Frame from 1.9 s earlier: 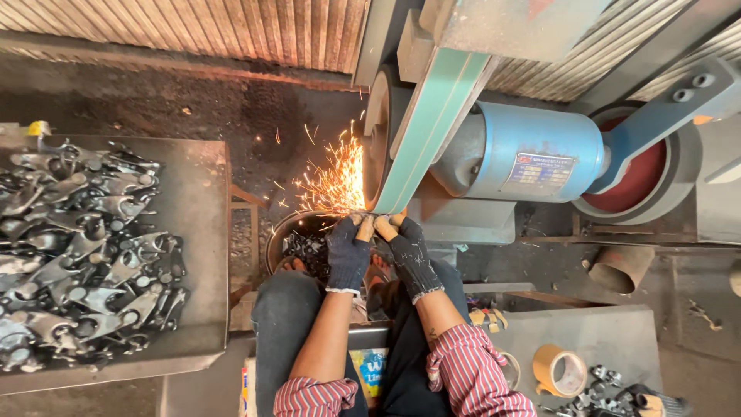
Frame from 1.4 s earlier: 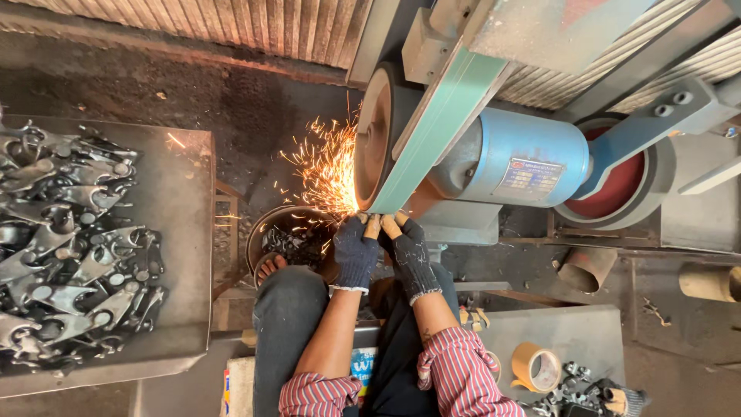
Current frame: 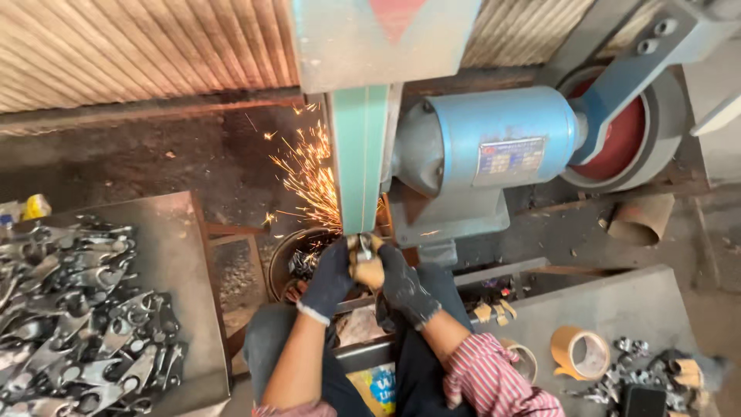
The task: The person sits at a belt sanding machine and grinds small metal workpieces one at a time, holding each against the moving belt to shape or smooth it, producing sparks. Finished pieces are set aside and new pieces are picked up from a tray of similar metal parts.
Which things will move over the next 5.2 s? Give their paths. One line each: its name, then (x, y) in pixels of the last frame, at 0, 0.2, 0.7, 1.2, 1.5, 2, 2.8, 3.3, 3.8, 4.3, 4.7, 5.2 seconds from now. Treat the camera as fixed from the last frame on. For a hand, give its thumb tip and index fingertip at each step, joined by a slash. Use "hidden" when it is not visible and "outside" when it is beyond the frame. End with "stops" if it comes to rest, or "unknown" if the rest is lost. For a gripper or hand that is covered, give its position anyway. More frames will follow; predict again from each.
forked metal workpiece: (364, 247) (363, 245) (369, 297) (366, 244) (365, 255) (369, 266) (385, 228) (374, 233) hidden hidden hidden hidden
forked metal workpiece: hidden hidden hidden hidden hidden hidden hidden hidden (167, 283) (195, 302) (328, 310) (352, 249)
left hand: (357, 243)/(368, 241) (366, 250)/(371, 243) (392, 321)/(368, 271) (357, 229)/(368, 224) (356, 249)/(365, 244) (380, 295)/(379, 261) (393, 247)/(390, 230) (217, 277)/(193, 263) (200, 290)/(175, 292) (201, 308)/(190, 295) (316, 326)/(314, 309) (353, 268)/(347, 257)
right hand: (357, 271)/(354, 247) (358, 256)/(353, 245) (374, 294)/(352, 292) (357, 271)/(349, 243) (360, 278)/(356, 250) (373, 287)/(368, 275) (393, 232)/(386, 227) (379, 254)/(375, 241) (340, 340)/(335, 311) (337, 352)/(334, 324) (345, 303)/(329, 301) (356, 259)/(345, 254)

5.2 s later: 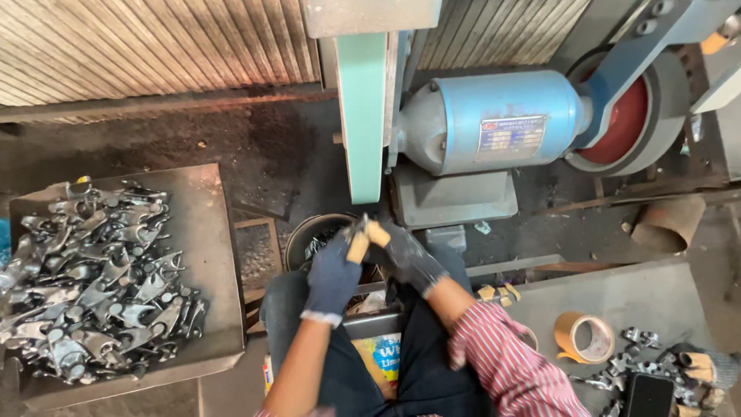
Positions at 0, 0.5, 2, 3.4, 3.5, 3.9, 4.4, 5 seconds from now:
forked metal workpiece: (362, 225) (380, 208) (376, 209) (385, 207) (389, 207) (391, 211) (380, 224) (374, 220)
left hand: (362, 242)/(358, 233) (372, 214)/(370, 211) (375, 219)/(372, 211) (377, 209)/(376, 210) (381, 210)/(379, 210) (384, 225)/(383, 220) (390, 246)/(387, 229) (376, 224)/(381, 215)
right hand: (365, 233)/(356, 231) (384, 214)/(385, 209) (379, 216)/(382, 221) (390, 208)/(382, 207) (395, 208)/(387, 205) (395, 224)/(390, 215) (379, 249)/(366, 217) (364, 238)/(364, 229)

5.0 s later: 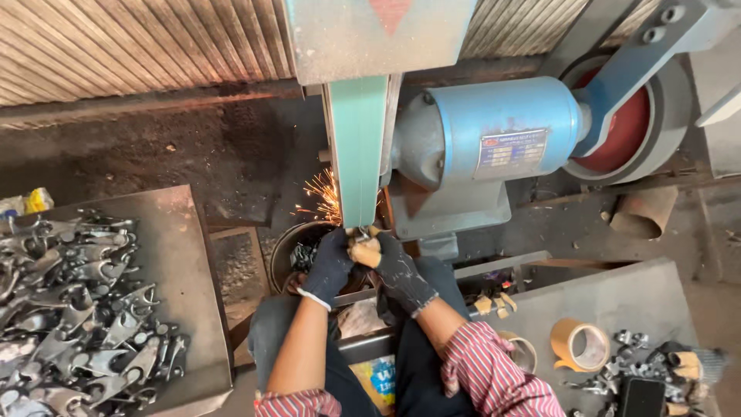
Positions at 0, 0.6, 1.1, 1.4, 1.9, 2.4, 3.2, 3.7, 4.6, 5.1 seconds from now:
forked metal workpiece: (362, 235) (377, 296) (368, 237) (365, 240) (366, 260) (359, 222) (371, 229) hidden hidden hidden
forked metal workpiece: hidden hidden hidden hidden hidden hidden hidden (167, 307) (348, 229) (369, 221)
left hand: (365, 239)/(370, 229) (397, 320)/(378, 274) (373, 250)/(372, 231) (356, 242)/(366, 236) (369, 275)/(374, 251) (354, 234)/(351, 230) (328, 258)/(321, 243) (179, 323)/(172, 320) (347, 237)/(342, 229) (364, 228)/(365, 225)
right hand: (353, 256)/(352, 245) (381, 307)/(371, 297) (358, 256)/(351, 234) (359, 265)/(356, 246) (375, 281)/(368, 243) (360, 225)/(359, 223) (392, 239)/(388, 221) (326, 329)/(321, 299) (352, 218)/(337, 222) (377, 223)/(373, 221)

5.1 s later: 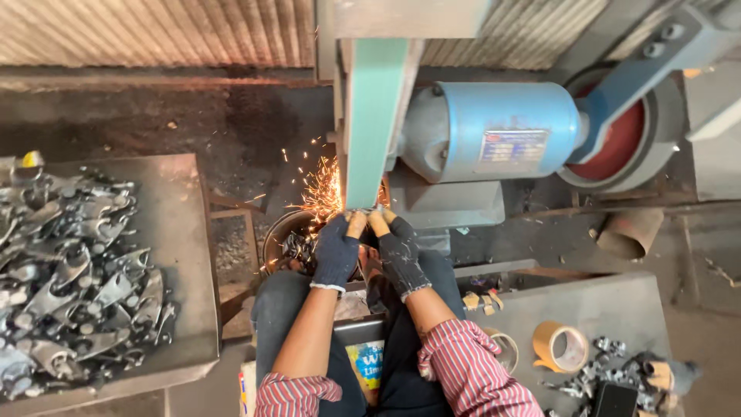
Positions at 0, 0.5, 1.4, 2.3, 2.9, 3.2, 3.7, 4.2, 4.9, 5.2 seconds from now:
forked metal workpiece: (367, 211) (390, 212) (357, 215) (360, 209) (380, 209) (383, 211) (370, 239) (362, 236) (372, 269) (371, 256)
left hand: (362, 216)/(362, 214) (381, 227)/(380, 216) (364, 224)/(355, 220) (350, 214)/(352, 213) (376, 213)/(373, 213) (379, 217)/(377, 213) (374, 266)/(373, 239) (358, 240)/(364, 219) (384, 294)/(366, 247) (386, 286)/(372, 238)
right hand: (375, 213)/(370, 211) (402, 221)/(401, 204) (361, 217)/(354, 211) (363, 215)/(359, 218) (388, 211)/(379, 207) (392, 219)/(385, 212) (379, 270)/(373, 229) (359, 233)/(345, 229) (379, 272)/(358, 270) (376, 263)/(362, 259)

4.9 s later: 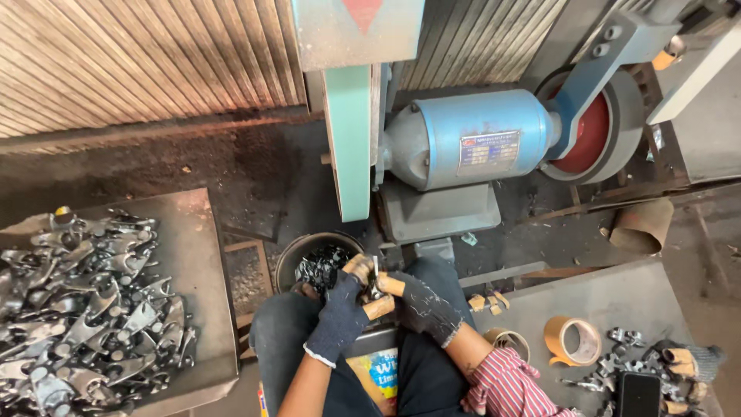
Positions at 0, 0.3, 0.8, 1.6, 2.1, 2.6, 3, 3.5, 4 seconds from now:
forked metal workpiece: (374, 279) (372, 267) (365, 235) (367, 259) (355, 227) (380, 217) (341, 248) hidden hidden
forked metal workpiece: hidden hidden hidden hidden hidden hidden hidden (323, 282) (355, 239)
left hand: (388, 303)/(367, 259) (390, 294)/(372, 250) (368, 241)/(374, 235) (373, 280)/(374, 251) (352, 233)/(347, 229) (387, 227)/(389, 223) (229, 287)/(213, 285) (308, 289)/(307, 277) (351, 254)/(346, 247)
right hand: (381, 281)/(362, 282) (377, 272)/(364, 271) (355, 259)/(352, 240) (369, 267)/(366, 255) (358, 228)/(358, 226) (388, 201)/(379, 208) (374, 243)/(372, 239) (343, 278)/(338, 262) (357, 247)/(346, 250)

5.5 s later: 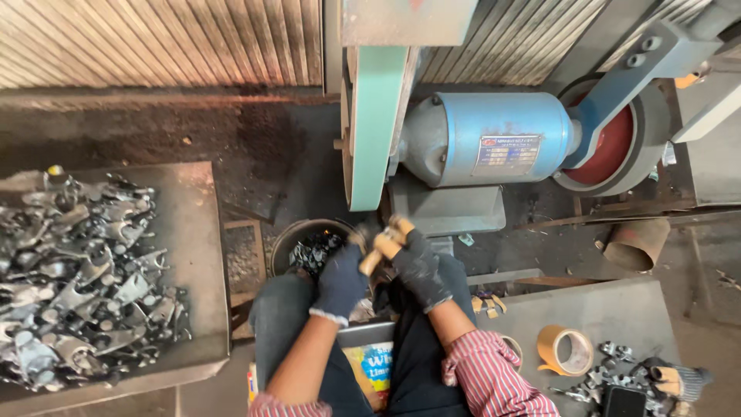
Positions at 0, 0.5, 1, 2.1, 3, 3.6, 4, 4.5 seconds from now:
forked metal workpiece: (373, 241) (362, 218) (362, 218) (382, 215) (378, 245) (368, 237) (370, 259) (380, 282)
left hand: (379, 253)/(370, 245) (361, 230)/(357, 222) (364, 225)/(354, 222) (378, 218)/(375, 216) (386, 274)/(383, 243) (372, 254)/(377, 234) (374, 285)/(366, 252) (396, 307)/(369, 286)
right hand: (384, 239)/(392, 219) (362, 221)/(362, 223) (373, 216)/(357, 214) (389, 216)/(383, 219) (382, 267)/(375, 234) (361, 258)/(358, 231) (366, 282)/(370, 251) (397, 279)/(393, 272)

